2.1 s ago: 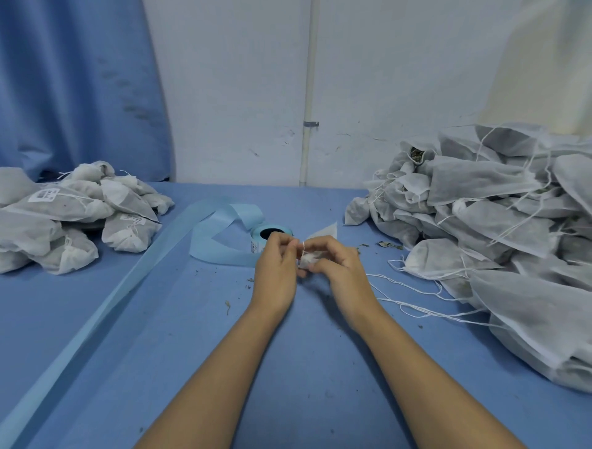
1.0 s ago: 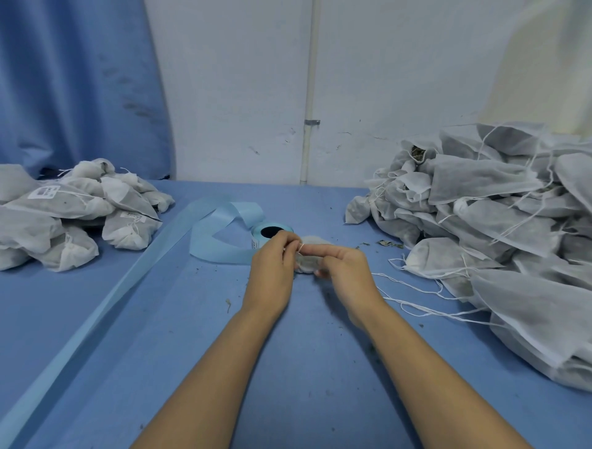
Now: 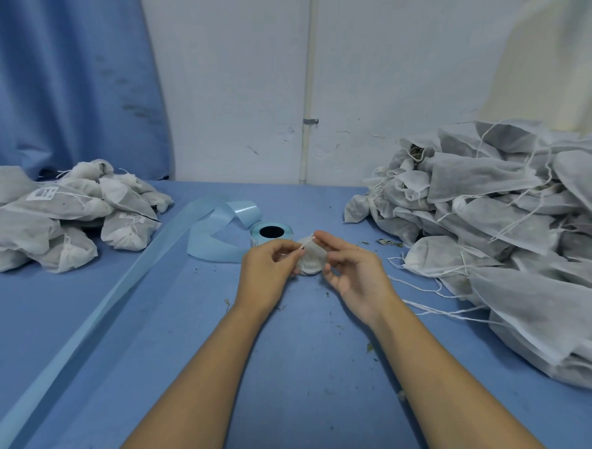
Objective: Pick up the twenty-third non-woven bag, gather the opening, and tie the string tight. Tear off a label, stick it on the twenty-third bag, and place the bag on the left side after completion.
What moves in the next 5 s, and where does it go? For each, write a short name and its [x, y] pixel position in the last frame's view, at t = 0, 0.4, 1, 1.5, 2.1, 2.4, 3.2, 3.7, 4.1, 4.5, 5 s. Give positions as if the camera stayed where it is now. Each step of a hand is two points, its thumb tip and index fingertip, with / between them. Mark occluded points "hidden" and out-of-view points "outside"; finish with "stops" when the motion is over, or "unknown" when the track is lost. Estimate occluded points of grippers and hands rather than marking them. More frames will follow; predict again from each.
white non-woven drawstring bag: [313, 255] [311, 254] [295, 255] [280, 248] [278, 240] [265, 257] [268, 268] [263, 266] [263, 264] [258, 259] [257, 246]
left hand: [302, 251]/[305, 248] [303, 255]/[309, 253] [267, 243]/[267, 221] [250, 229]/[263, 221] [284, 235]/[283, 232] [254, 256]/[245, 255] [257, 268]/[246, 269] [252, 264]/[246, 266] [257, 263]/[250, 263] [248, 252]/[246, 257] [262, 246]/[258, 230]
right hand: [324, 258]/[314, 237] [324, 242]/[320, 224] [317, 258]/[315, 252] [299, 252]/[297, 254] [298, 249]/[301, 251] [305, 264]/[305, 257] [294, 259]/[301, 239] [275, 264]/[289, 238] [282, 261]/[296, 252] [303, 254]/[303, 247] [291, 255]/[287, 248]

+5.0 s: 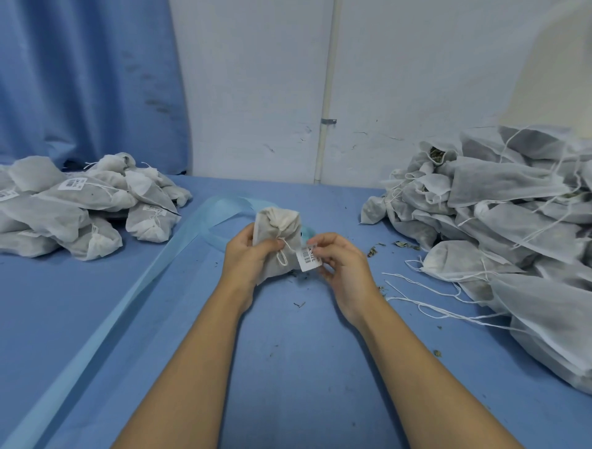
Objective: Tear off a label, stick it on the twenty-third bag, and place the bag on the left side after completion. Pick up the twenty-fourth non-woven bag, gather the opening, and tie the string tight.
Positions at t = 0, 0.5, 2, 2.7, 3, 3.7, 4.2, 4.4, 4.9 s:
white non-woven drawstring bag: [278, 243] [264, 236] [296, 229] [302, 226] [163, 150] hidden hidden hidden hidden
white non-woven drawstring bag: [462, 262] [462, 262] [462, 262] [462, 262] [462, 262] [462, 262] [446, 249] [356, 237] [322, 238]
white barcode label: [308, 258] [298, 269] [298, 252] [302, 241] hidden hidden hidden hidden hidden
left hand: [283, 243]/[280, 227] [266, 233]/[264, 220] [294, 218]/[298, 221] [292, 224]/[298, 241] [235, 197]/[224, 190] [339, 235]/[354, 238] [333, 247]/[346, 248] [321, 249]/[332, 239] [329, 260]/[327, 251]
right hand: [311, 253]/[309, 246] [300, 266]/[306, 224] [292, 244]/[308, 229] [314, 233]/[307, 233] [309, 239]/[302, 246] [387, 268]/[405, 267] [388, 258]/[398, 239] [355, 261]/[338, 239] [344, 260]/[340, 248]

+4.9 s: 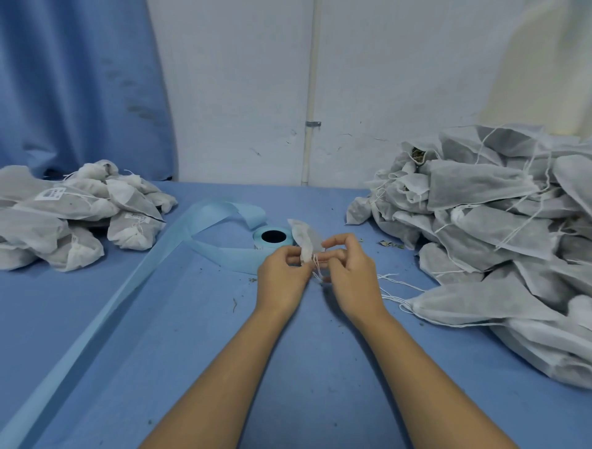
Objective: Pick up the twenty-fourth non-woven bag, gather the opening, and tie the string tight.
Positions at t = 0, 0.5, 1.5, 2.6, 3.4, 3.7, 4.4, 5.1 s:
white non-woven drawstring bag: [304, 241] [304, 235] [325, 238] [318, 228] [322, 257] [320, 259] [316, 252] [321, 249]
left hand: [313, 262]/[311, 253] [299, 251]/[298, 234] [326, 270]/[336, 280] [317, 240]/[325, 243] [299, 237]/[302, 248] [296, 236]/[305, 240] [304, 249]/[312, 255] [310, 253]/[311, 248]
right hand: [327, 261]/[323, 250] [320, 276]/[318, 296] [337, 253]/[333, 250] [338, 251]/[328, 236] [323, 259]/[305, 255] [325, 258]/[300, 247] [333, 240]/[326, 230] [335, 230]/[336, 220]

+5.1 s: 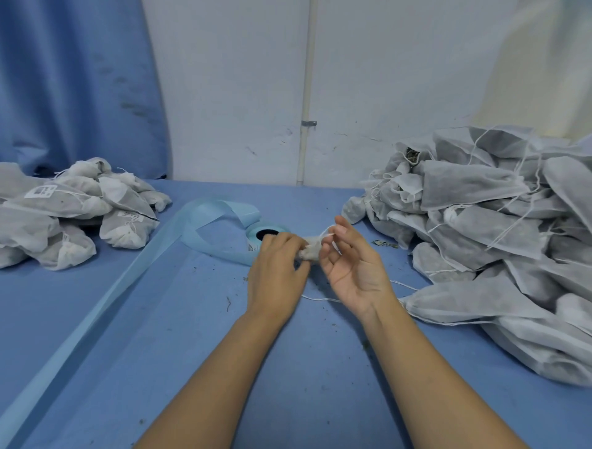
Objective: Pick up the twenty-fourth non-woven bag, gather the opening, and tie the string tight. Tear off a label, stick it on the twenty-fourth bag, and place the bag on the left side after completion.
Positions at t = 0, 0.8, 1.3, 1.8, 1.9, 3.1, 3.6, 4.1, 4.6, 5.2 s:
white non-woven drawstring bag: [314, 248] [288, 233] [285, 227] [269, 249] [269, 256] [242, 260] [234, 253] [265, 263] [274, 272] [271, 268]
blue label roll with trailing backing strip: [266, 238] [266, 238] [266, 238] [266, 238] [266, 238] [266, 238] [263, 244] [276, 239] stops
white barcode label: hidden hidden hidden hidden hidden [277, 252] [267, 255] hidden hidden [298, 256]
left hand: [304, 252]/[305, 247] [261, 222]/[272, 212] [298, 225]/[296, 223] [265, 243]/[262, 245] [261, 248]/[255, 254] [224, 248]/[226, 266] [215, 246]/[218, 260] [252, 250]/[255, 257] [274, 267]/[261, 269] [266, 264]/[258, 265]
right hand: [329, 229]/[330, 219] [307, 241]/[310, 241] [303, 240]/[305, 240] [312, 258]/[305, 254] [312, 259]/[304, 258] [304, 267]/[298, 249] [271, 247]/[273, 237] [287, 250]/[281, 230] [294, 261]/[294, 244] [299, 253]/[300, 254]

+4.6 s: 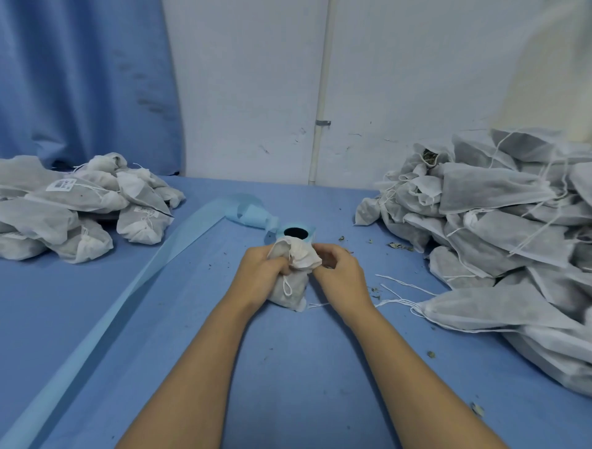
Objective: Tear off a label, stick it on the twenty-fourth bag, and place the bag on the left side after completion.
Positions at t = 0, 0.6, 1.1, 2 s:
white non-woven drawstring bag: [291, 272] [288, 268] [281, 254] [283, 251]
white barcode label: hidden [314, 257] [304, 248] [292, 268]
left hand: [291, 267]/[278, 269] [283, 263]/[275, 264] [275, 252]/[277, 251] [287, 246]/[287, 244]
right hand: [310, 261]/[310, 244] [315, 253]/[317, 254] [309, 249]/[311, 242] [284, 261]/[312, 226]

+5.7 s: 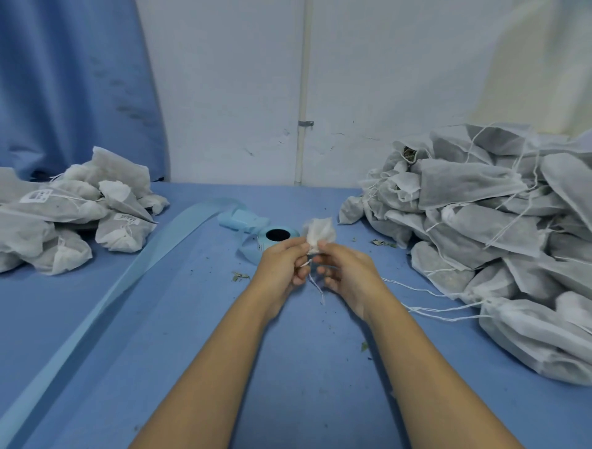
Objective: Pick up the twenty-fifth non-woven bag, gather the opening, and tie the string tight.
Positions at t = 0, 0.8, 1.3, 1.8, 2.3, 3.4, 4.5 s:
white non-woven drawstring bag: [319, 233] [323, 237] [328, 235] [320, 227] [316, 232] [311, 242] [310, 252]
left hand: [306, 246]/[316, 246] [312, 267]/[328, 250] [314, 258]/[318, 263] [323, 244]/[322, 251] [312, 235]/[318, 242] [289, 237]/[300, 237] [290, 251]/[303, 250]
right hand: [328, 246]/[318, 254] [327, 250]/[321, 254] [329, 245]/[327, 251] [338, 243]/[331, 254] [335, 253]/[321, 215] [318, 251]/[293, 243] [324, 235]/[317, 229]

